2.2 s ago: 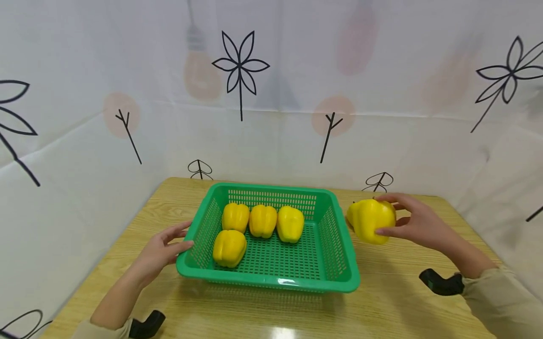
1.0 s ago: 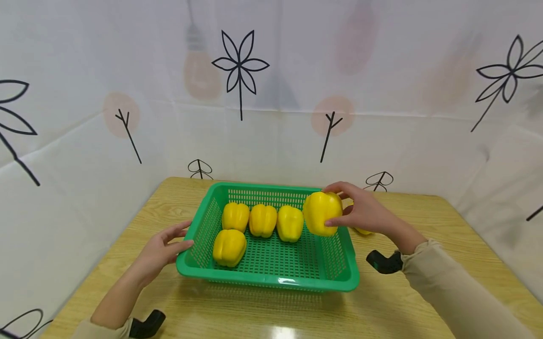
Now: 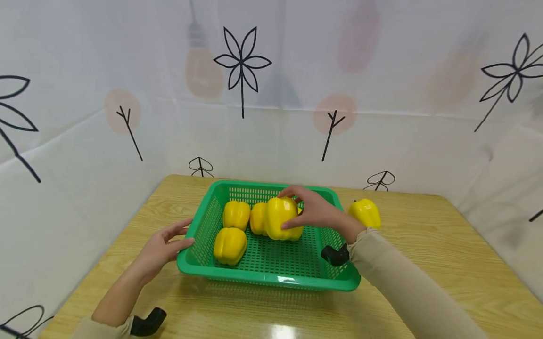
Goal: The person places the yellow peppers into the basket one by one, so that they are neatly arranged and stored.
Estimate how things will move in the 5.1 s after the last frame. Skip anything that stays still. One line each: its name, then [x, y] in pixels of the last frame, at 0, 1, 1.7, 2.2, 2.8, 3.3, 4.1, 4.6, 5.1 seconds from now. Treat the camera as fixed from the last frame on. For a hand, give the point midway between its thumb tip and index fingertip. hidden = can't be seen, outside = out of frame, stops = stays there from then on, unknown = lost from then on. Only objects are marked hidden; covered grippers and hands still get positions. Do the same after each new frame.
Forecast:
yellow bell pepper: [282, 218] [267, 250] [260, 250] stops
right hand: [287, 212] [274, 243] [276, 234] [292, 217] [315, 208] [337, 208] [365, 216] [374, 216] [377, 213]

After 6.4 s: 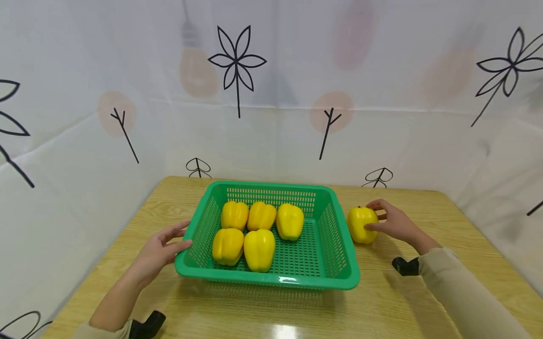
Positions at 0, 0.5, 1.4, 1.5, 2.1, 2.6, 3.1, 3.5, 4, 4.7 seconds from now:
yellow bell pepper: [362, 225] [365, 220] [365, 204] [364, 204] [352, 203] [340, 205] [325, 209] [311, 213] [294, 224] [293, 251]
right hand: [374, 217] [377, 213] [379, 198] [377, 198] [364, 197] [353, 198] [337, 202] [322, 206] [305, 217] [304, 240]

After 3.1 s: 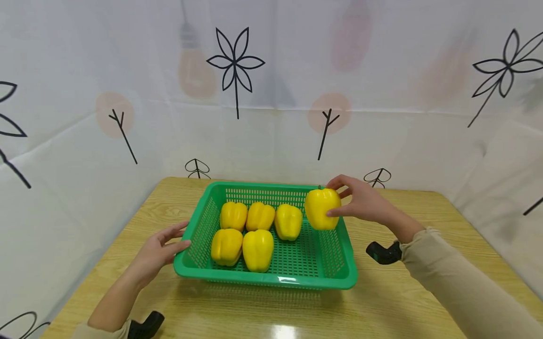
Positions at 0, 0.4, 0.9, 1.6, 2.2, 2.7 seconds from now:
yellow bell pepper: [323, 209] [310, 213] [292, 225] [291, 251] stops
right hand: [335, 203] [321, 206] [303, 217] [302, 240] [303, 227] [319, 207]

